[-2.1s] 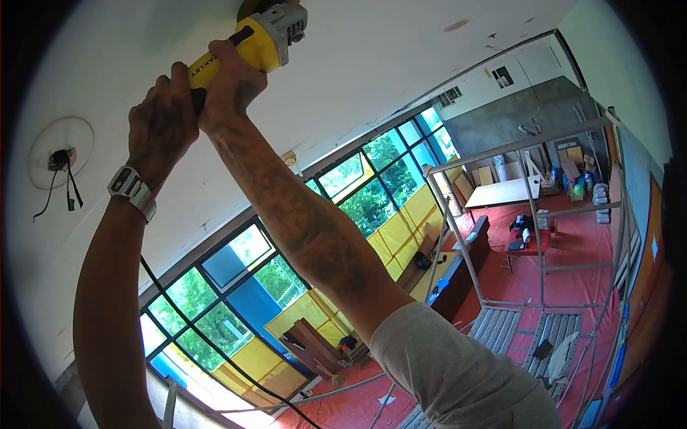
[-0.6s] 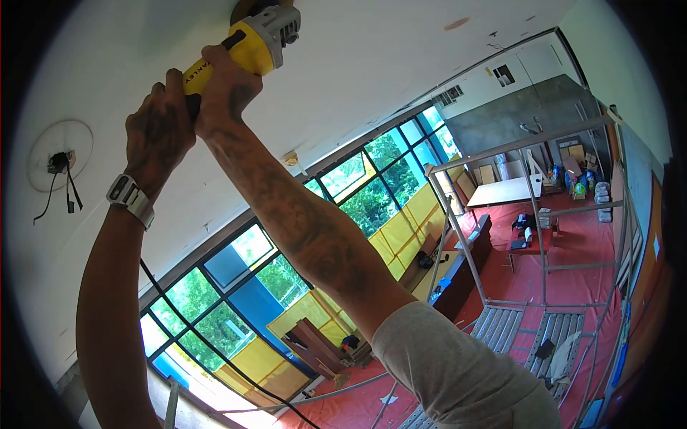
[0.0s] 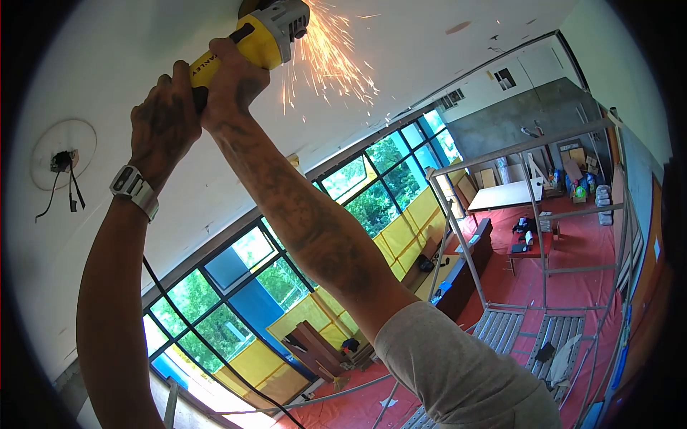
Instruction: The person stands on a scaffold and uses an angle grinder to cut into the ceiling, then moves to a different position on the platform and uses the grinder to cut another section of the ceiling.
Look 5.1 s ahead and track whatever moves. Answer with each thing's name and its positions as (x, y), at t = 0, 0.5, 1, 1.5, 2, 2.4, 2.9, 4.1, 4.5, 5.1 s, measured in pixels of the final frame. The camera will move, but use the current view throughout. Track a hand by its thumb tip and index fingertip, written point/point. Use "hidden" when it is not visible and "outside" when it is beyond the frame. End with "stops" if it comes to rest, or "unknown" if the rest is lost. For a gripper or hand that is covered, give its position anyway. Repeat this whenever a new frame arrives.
yellow angle grinder: (251, 44) (251, 40) (249, 38) (250, 38) (247, 38) (248, 37) (247, 38) (248, 60) (249, 50) (249, 47)
left hand: (197, 87)/(181, 83) (195, 86)/(179, 80) (193, 86)/(177, 79) (191, 86)/(177, 77) (190, 85)/(175, 79) (190, 85)/(175, 78) (189, 86)/(174, 79) (195, 103)/(180, 97) (193, 94)/(180, 88) (194, 90)/(179, 84)
right hand: (217, 43)/(230, 44) (216, 41)/(229, 42) (213, 38)/(226, 38) (214, 37)/(226, 40) (212, 38)/(224, 40) (212, 38)/(224, 40) (210, 38)/(223, 40) (214, 60)/(228, 61) (216, 51)/(229, 51) (216, 46)/(228, 48)

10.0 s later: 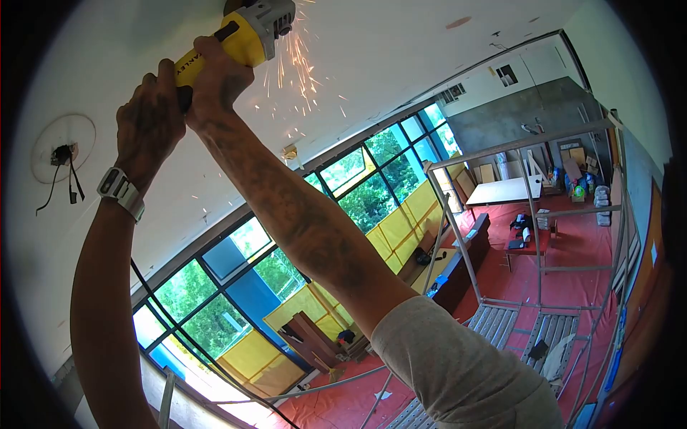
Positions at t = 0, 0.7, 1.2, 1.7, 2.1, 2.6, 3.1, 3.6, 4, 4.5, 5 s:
yellow angle grinder: (235, 40) (356, 311) (434, 417) outside outside outside (435, 427) outside outside outside hidden
left hand: (181, 85)/(166, 79) (354, 349)/(328, 337) (448, 417)/(434, 407) outside outside outside outside outside outside outside unknown
right hand: (201, 41)/(214, 41) (333, 324)/(340, 305) (440, 404)/(454, 392) (459, 420)/(475, 417) outside outside outside outside outside outside unknown

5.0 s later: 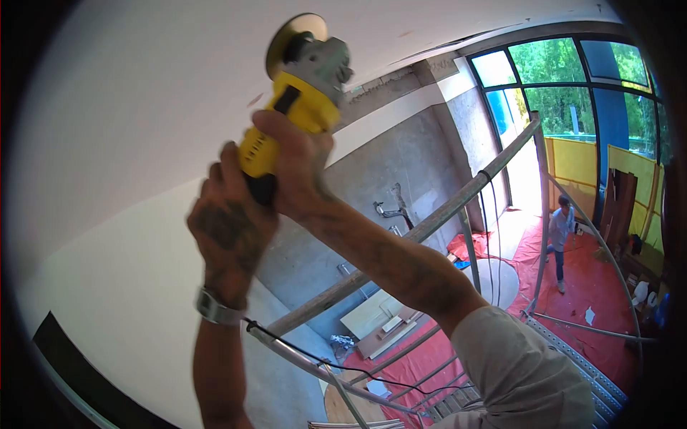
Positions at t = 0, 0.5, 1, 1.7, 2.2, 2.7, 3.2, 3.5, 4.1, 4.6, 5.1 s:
yellow angle grinder: (295, 109) (218, 22) (216, 8) (209, 11) (201, 23) (202, 21) (205, 17) (200, 17) (208, 14) stops
left hand: (266, 172)/(236, 144) (169, 61)/(154, 52) (159, 45)/(143, 37) (151, 45)/(136, 36) (143, 58)/(133, 43) (143, 56)/(132, 43) (146, 55)/(135, 40) (142, 55)/(133, 39) (147, 53)/(137, 36) (148, 52)/(137, 35) (144, 58)/(137, 38)
right hand: (261, 116)/(271, 113) (198, 13)/(206, 19) (195, 1)/(203, 6) outside/(197, 6) (183, 13)/(190, 18) (183, 10)/(193, 14) (186, 9)/(194, 13) (182, 8)/(191, 12) (190, 6)/(195, 11) stops

